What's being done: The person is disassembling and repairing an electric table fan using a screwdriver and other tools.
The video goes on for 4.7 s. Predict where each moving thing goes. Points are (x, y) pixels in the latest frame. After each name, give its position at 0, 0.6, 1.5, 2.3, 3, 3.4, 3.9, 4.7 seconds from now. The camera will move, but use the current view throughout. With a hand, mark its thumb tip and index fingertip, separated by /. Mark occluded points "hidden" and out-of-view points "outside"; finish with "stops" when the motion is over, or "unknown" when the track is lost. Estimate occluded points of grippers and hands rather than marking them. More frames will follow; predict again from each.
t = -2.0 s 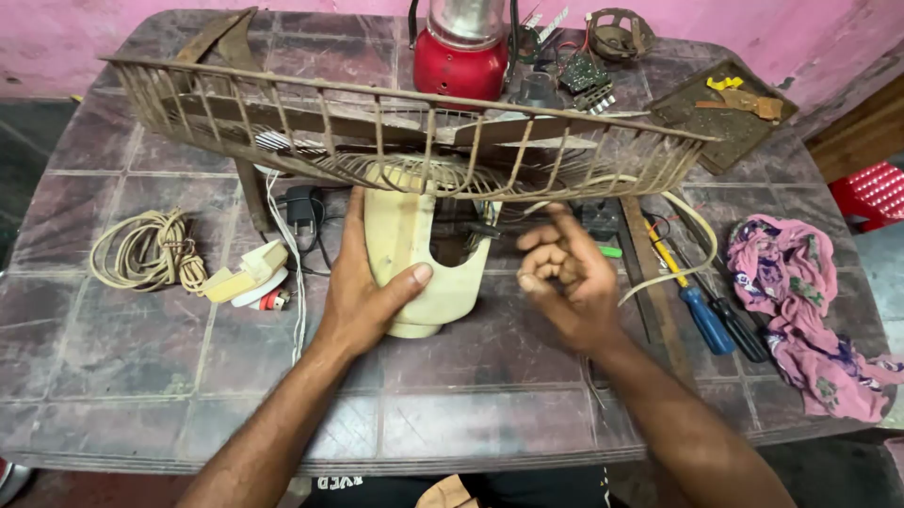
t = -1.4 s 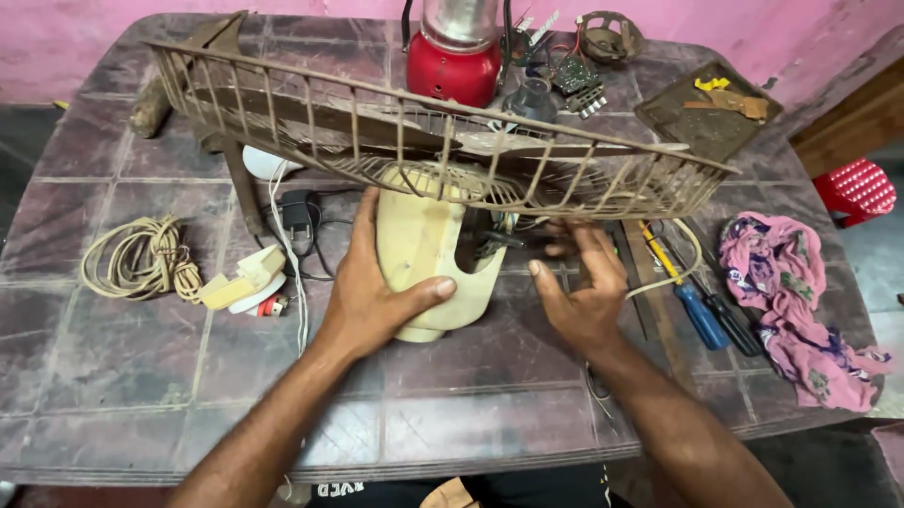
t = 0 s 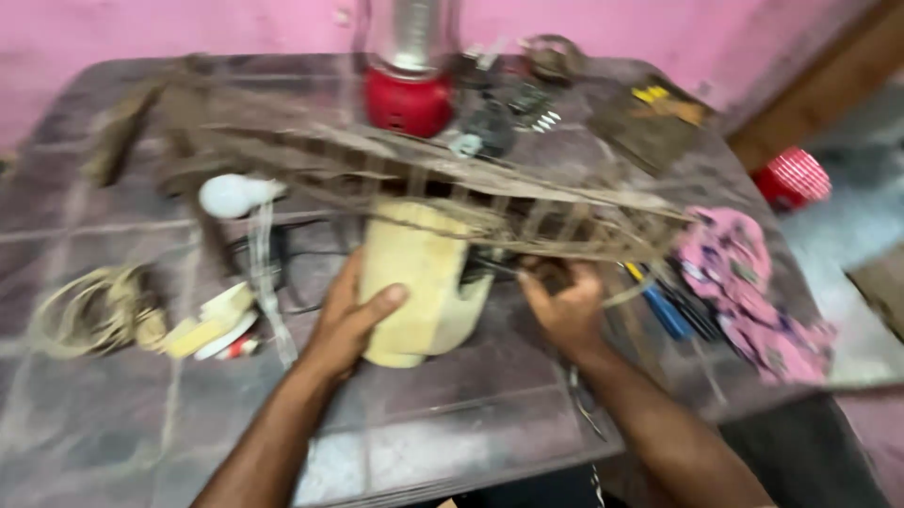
table fan with cream motor housing and rusty wire guard: (427, 219) (419, 218) (403, 214) (393, 211) (383, 214) (392, 198) (354, 183) (402, 202)
screwdriver with blue handle and yellow shaft: (650, 292) (663, 272) (714, 271) (780, 411) (591, 283) (515, 303) (301, 295) (235, 315)
left hand: (403, 291)/(400, 246) (394, 280)/(397, 241) (386, 286)/(380, 246) (426, 270)/(364, 209) (375, 270)/(356, 209) (366, 257)/(345, 193) (401, 303)/(379, 266) (416, 331)/(384, 298)
right hand: (525, 276)/(532, 263) (651, 259)/(659, 252) (737, 301)/(736, 272) (791, 422)/(807, 392) (656, 304)/(628, 274) (603, 376)/(551, 314) (396, 321)/(374, 297) outside/(98, 473)

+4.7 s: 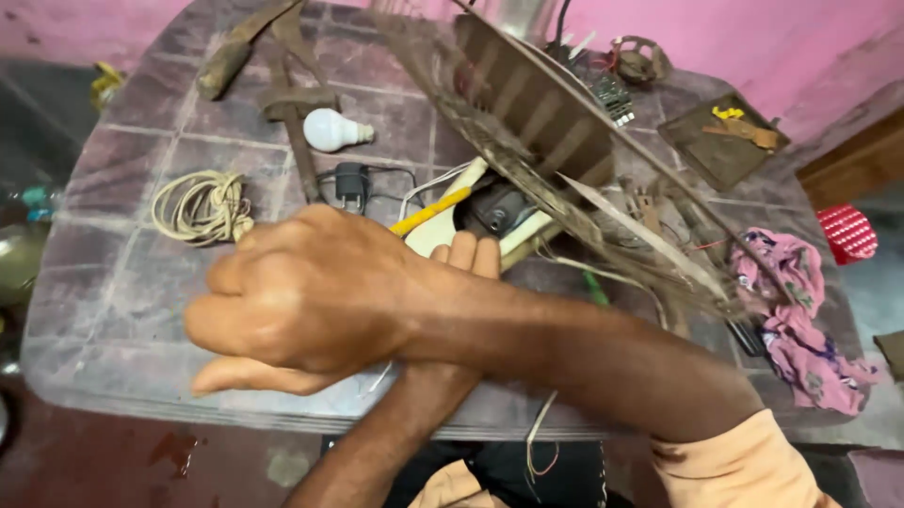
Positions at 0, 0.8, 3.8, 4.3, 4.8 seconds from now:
table fan with cream motor housing and rusty wire guard: (530, 169) (535, 154) (573, 207) (528, 193) (458, 166)
screwdriver with blue handle and yellow shaft: (410, 223) (446, 176) hidden (633, 268) (559, 272)
left hand: (508, 291)/(489, 253) (496, 241)/(478, 233) (576, 265)/(527, 168) (537, 252)/(493, 162) (461, 218)/(402, 143)
right hand: (200, 400)/(261, 328) (219, 330)/(337, 271) unknown

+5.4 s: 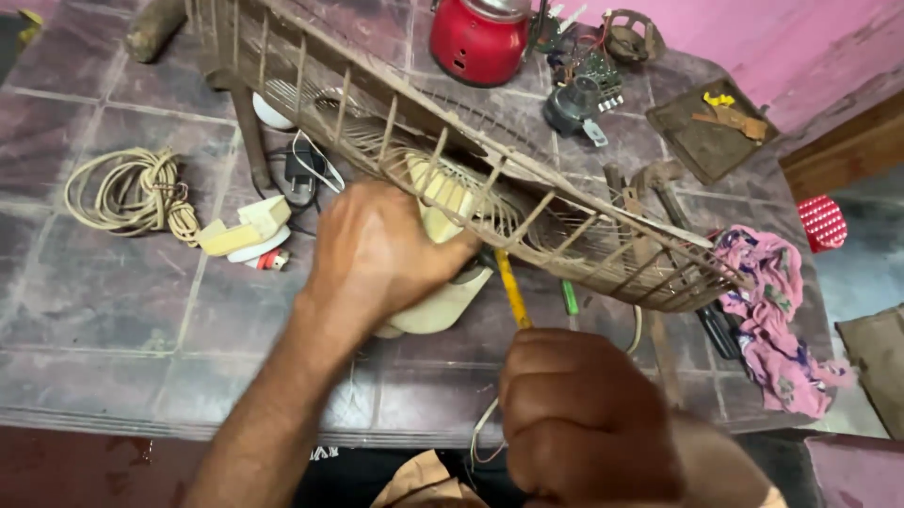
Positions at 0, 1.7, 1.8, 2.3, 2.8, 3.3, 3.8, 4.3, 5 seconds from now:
table fan with cream motor housing and rusty wire guard: (438, 183) (438, 188) (440, 189) (423, 186) (445, 191) (400, 190) (409, 181) (436, 187) (419, 202)
screwdriver with blue handle and yellow shaft: (518, 310) (889, 406) (759, 349) (641, 293) (653, 303) stops
left hand: (486, 226)/(431, 206) (449, 219)/(408, 179) (453, 218)/(412, 166) (434, 215)/(391, 157) (446, 221)/(396, 135) (350, 199)/(345, 130) (347, 201)/(362, 158) (356, 208)/(367, 155) (331, 193)/(344, 170)
right hand: (507, 506)/(539, 468) outside (686, 452)/(705, 452) (603, 366)/(599, 351) (733, 319)/(794, 299) (541, 262)/(576, 223) (467, 272)/(483, 220) (455, 307)/(441, 285) (478, 326)/(469, 293)

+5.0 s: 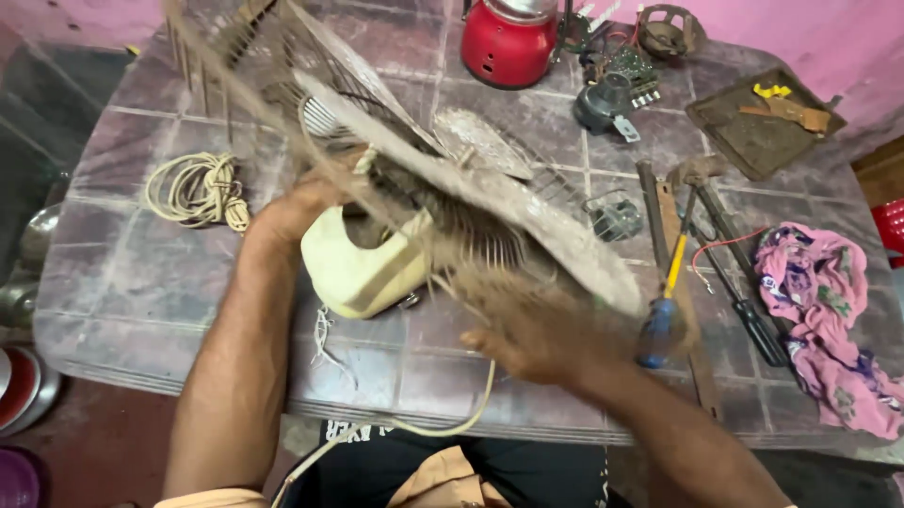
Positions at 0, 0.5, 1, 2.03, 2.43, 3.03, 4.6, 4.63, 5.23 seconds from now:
table fan with cream motor housing and rusty wire guard: (410, 190) (422, 155) (433, 165) (430, 183) (430, 183) (419, 180) (418, 178) (417, 175) (433, 146)
screwdriver with blue handle and yellow shaft: (670, 288) (670, 288) (670, 288) (661, 266) (668, 291) (780, 365) (727, 262) (735, 257) (748, 165)
left hand: (357, 197)/(370, 176) (374, 173)/(383, 158) (359, 204)/(378, 194) (333, 218)/(286, 180) (413, 193)/(326, 10) (318, 188)/(233, 58) (376, 133)/(325, 85) (379, 129)/(324, 83) (365, 67)/(306, 64)
right hand: (481, 314)/(475, 283) (464, 234)/(465, 198) (460, 286)/(423, 228) (605, 304)/(635, 271) (633, 316)/(668, 273) (801, 395)/(789, 356) (778, 287)/(761, 263) (778, 279)/(763, 256) (800, 214)/(775, 174)

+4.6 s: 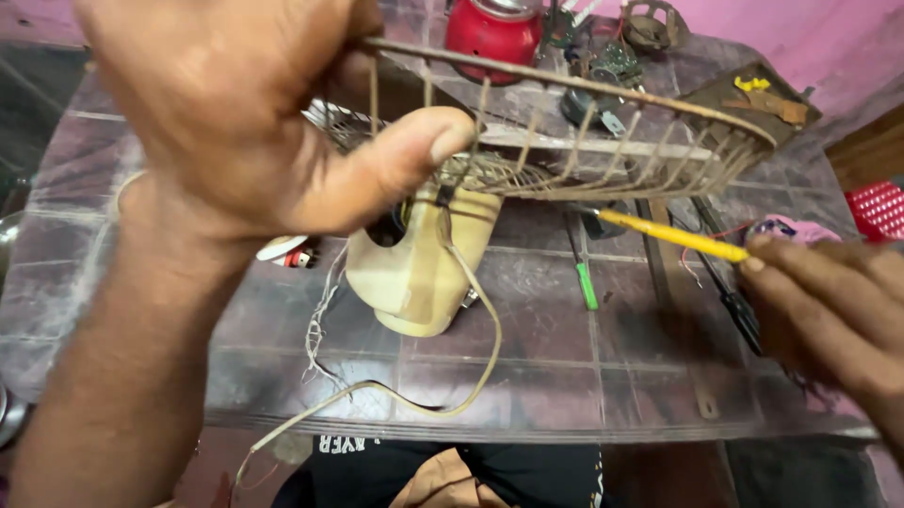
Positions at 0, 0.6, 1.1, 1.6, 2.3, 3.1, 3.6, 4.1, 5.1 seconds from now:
table fan with cream motor housing and rusty wire guard: (435, 172) (445, 142) (425, 141) (443, 134) (479, 155) hidden hidden (576, 154) (523, 162)
screwdriver with blue handle and yellow shaft: (734, 254) (743, 163) (744, 179) (771, 248) (848, 371) (836, 338) (853, 300) (893, 239) (675, 285)
left hand: (394, 125)/(332, 75) (373, 60)/(310, 55) (414, 70)/(348, 59) (479, 30)/(394, 26) (414, 54)/(339, 59) unknown
right hand: (773, 275)/(761, 253) (788, 211)/(767, 173) (776, 194)/(788, 209) (867, 242)/(786, 242) (848, 398)/(876, 374) (875, 392)/outside (886, 360)/outside outside (687, 304)/(707, 288)

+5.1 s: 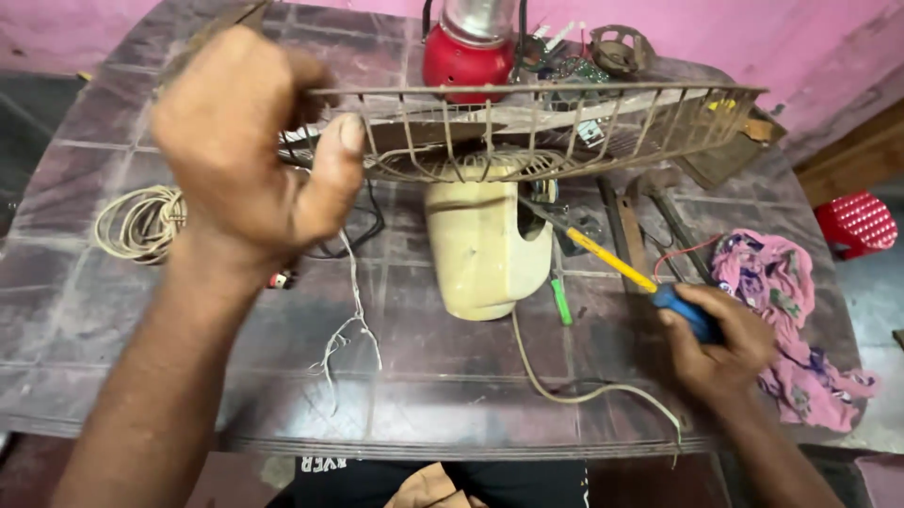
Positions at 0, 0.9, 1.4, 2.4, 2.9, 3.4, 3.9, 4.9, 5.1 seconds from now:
table fan with cream motor housing and rusty wire guard: (487, 169) (449, 180) (440, 193) (457, 170) (503, 137) (493, 161) (482, 186) (474, 171) (482, 160)
screwdriver with blue handle and yellow shaft: (647, 285) (605, 288) (598, 276) (821, 311) (849, 265) (859, 234) (886, 288) (574, 263) (546, 261)
left hand: (351, 134)/(289, 112) (393, 81)/(334, 84) (469, 137)/(363, 91) (459, 326)/(382, 204) (433, 311)/(351, 139) (432, 332)/(330, 142) (393, 368)/(280, 109) (399, 283)/(241, 123) (421, 274)/(265, 110)
right hand: (664, 304)/(681, 288) (609, 302)/(621, 275) (596, 285)/(604, 269) (735, 241)/(762, 183) (779, 225)/(757, 204) (809, 201)/(779, 194) (839, 247)/(806, 244) (592, 272)/(606, 244) (543, 282)/(558, 245)

